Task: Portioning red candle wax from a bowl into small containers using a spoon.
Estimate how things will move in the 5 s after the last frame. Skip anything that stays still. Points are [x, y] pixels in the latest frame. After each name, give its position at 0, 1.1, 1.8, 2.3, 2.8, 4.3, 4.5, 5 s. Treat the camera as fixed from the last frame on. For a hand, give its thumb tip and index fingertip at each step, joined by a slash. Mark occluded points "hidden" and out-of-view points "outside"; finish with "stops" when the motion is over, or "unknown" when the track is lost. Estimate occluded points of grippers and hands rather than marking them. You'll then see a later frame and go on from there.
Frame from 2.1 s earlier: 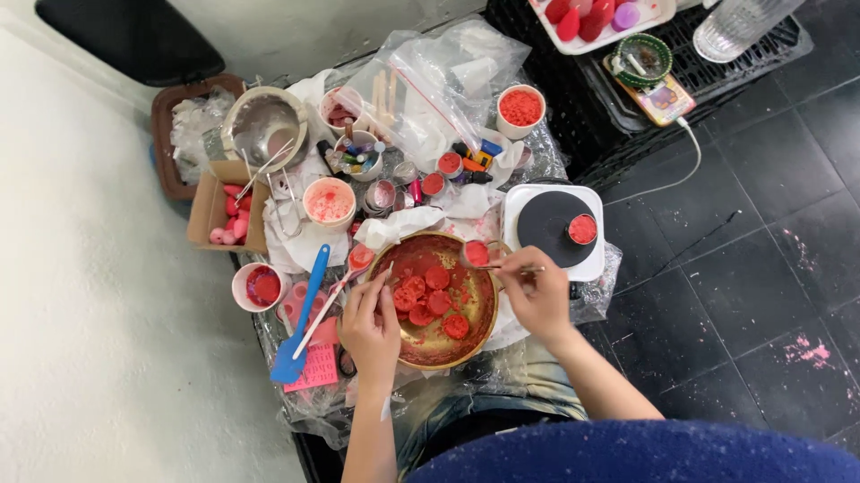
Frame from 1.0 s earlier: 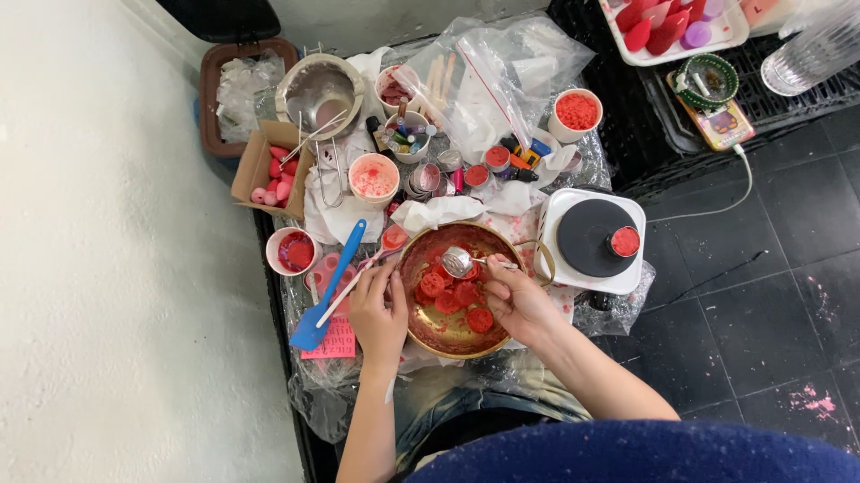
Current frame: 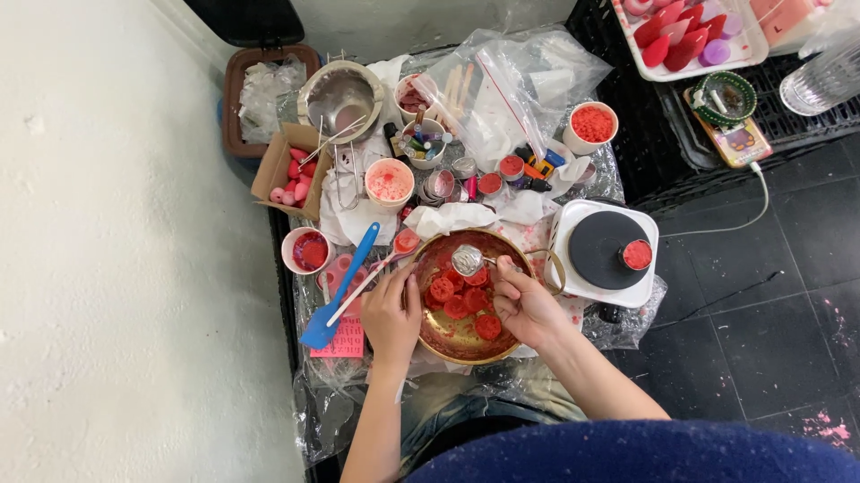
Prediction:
small metal wax tin: [466, 259] [477, 194] [485, 180] stops
metal tweezers: [499, 263] hidden [471, 249] [467, 256] [463, 258] [459, 246] [457, 248] [472, 250]
thin metal pick with pink handle: [418, 262] [424, 267] [473, 283] [476, 285] [464, 282] [480, 282] [482, 280] [452, 275]
left hand: [412, 278]/[411, 267] [417, 281]/[417, 272] [475, 293]/[476, 274] [472, 296]/[469, 283] [465, 295]/[461, 284] [494, 292]/[484, 280] [490, 287]/[482, 284] [451, 291]/[457, 278]
right hand: [506, 259]/[506, 263] [474, 199]/[472, 191] [485, 289]/[486, 282] [485, 304]/[478, 291] [481, 299]/[472, 289] [472, 288]/[465, 267] [470, 291]/[463, 272] [487, 291]/[468, 276]

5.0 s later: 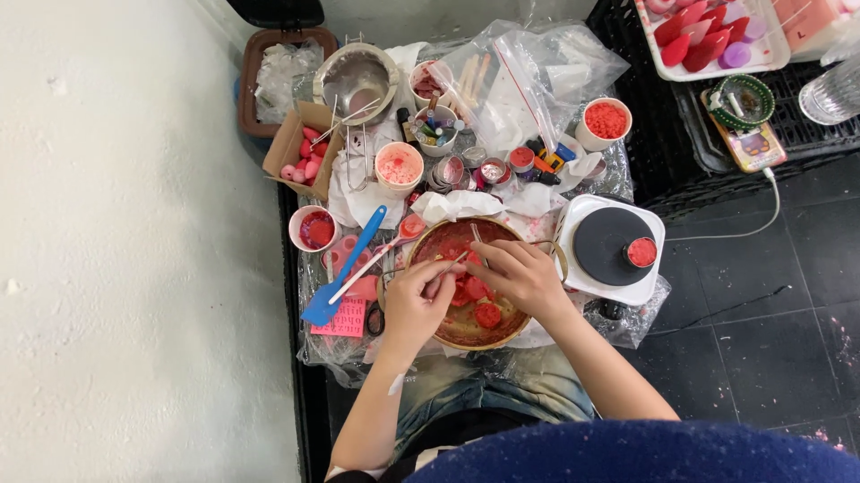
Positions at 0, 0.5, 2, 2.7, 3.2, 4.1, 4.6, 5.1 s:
small metal tin of red wax: [521, 158] [521, 158] [521, 158] [521, 158] [521, 158] [538, 175] [514, 224] [479, 252]
metal tweezers: [477, 237] [470, 243] [688, 267] [681, 265] [675, 266] [663, 275] [570, 261] hidden
thin metal pick with pink handle: [456, 260] [485, 258] [440, 260] [437, 260] hidden hidden hidden hidden
left hand: [454, 276]/[460, 264] [486, 268]/[483, 259] [437, 268]/[434, 264] [438, 267]/[434, 263] [474, 225]/[450, 237] [544, 192]/[542, 158] [518, 239]/[515, 202] [478, 270]/[486, 233]
right hand: [490, 279]/[472, 262] [494, 290]/[492, 281] [678, 262]/[681, 257] [668, 260]/[674, 251] [660, 259]/[665, 250] [643, 265]/[647, 258] [567, 264]/[558, 259] [489, 257]/[496, 245]

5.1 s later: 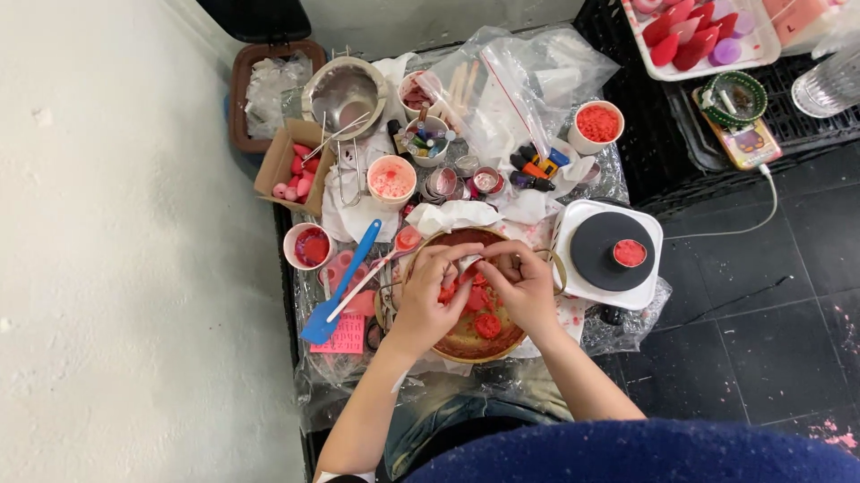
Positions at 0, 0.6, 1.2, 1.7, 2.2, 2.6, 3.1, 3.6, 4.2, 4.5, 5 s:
small metal tin of red wax: [469, 263] [443, 267] [422, 261] [422, 263] [423, 265] [424, 267] [425, 272] [435, 274] [430, 259] [438, 263] [438, 262]
left hand: [468, 281]/[474, 245] [457, 288]/[442, 261] [416, 264]/[423, 242] [410, 261]/[419, 245] [438, 272]/[421, 247] [438, 273]/[425, 247] [437, 273]/[428, 252] [446, 277]/[443, 264] [434, 276]/[434, 244] [450, 284]/[436, 247] [451, 281]/[437, 242]
right hand: [481, 266]/[486, 255] [470, 259]/[458, 249] [482, 253]/[479, 247] [456, 281]/[455, 272] [463, 277]/[451, 272] [464, 277]/[452, 272] [464, 276]/[453, 272] [472, 270]/[462, 261] [477, 269]/[457, 248] [482, 275]/[472, 258] [486, 273]/[474, 249]

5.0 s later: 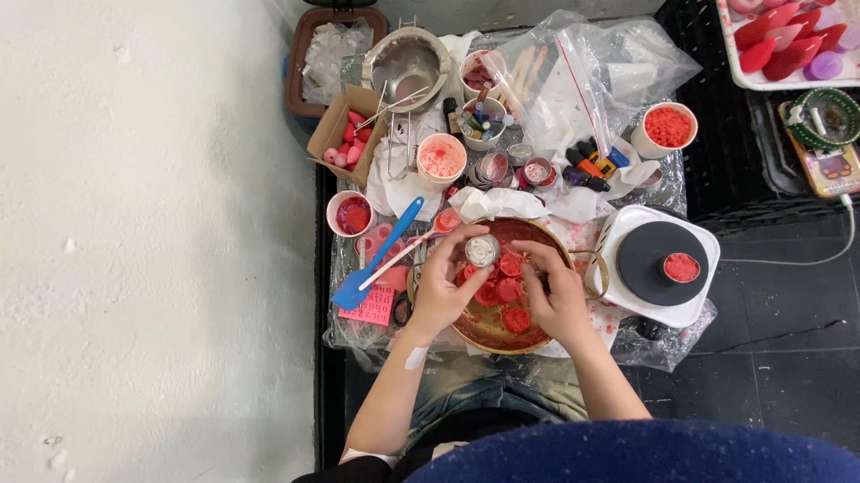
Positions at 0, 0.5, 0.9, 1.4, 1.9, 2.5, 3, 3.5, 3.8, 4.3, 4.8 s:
small metal tin of red wax: [481, 250] [506, 263] [512, 257] [502, 263] [493, 262] [525, 260] [639, 265] [642, 252] stops
metal tweezers: hidden [524, 252] [529, 253] [526, 252] [523, 251] [501, 256] [484, 260] [511, 241] [521, 238] [529, 258] hidden
left hand: [490, 271]/[483, 229] [511, 283]/[505, 238] [480, 259]/[489, 236] [501, 277]/[505, 243] [495, 281]/[481, 230] [530, 280]/[514, 236] [625, 261]/[637, 245] [633, 265]/[639, 237] [494, 230]/[486, 219] [516, 285]/[512, 260] [416, 285]/[409, 273]
right hand: [527, 268]/[519, 242] [511, 276]/[520, 262] [519, 274]/[525, 258] [517, 272]/[524, 263] [519, 267]/[518, 263] [506, 277]/[504, 264] [482, 272]/[492, 274] [508, 266]/[522, 243] [526, 255]/[528, 244] [538, 244]/[532, 242] [530, 259]/[543, 238]

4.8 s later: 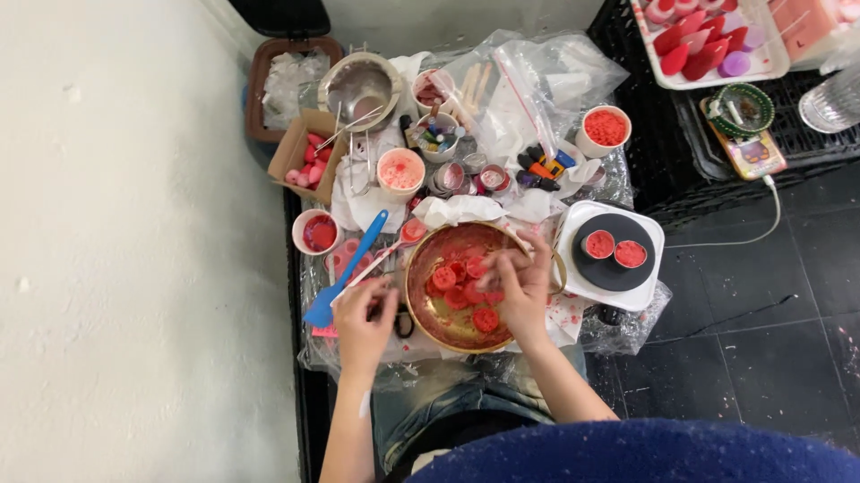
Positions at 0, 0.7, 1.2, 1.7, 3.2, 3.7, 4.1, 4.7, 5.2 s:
thin metal pick with pink handle: [517, 250] [549, 282] [623, 264] [681, 275] stops
right hand: [503, 260]/[514, 239] [537, 264]/[514, 250] [615, 259]/[620, 253] [675, 268]/[683, 272] [686, 271]/[694, 272] [684, 268]/[692, 271] [670, 262]/[679, 263] [679, 263]/[687, 266] [680, 265]/[688, 269]

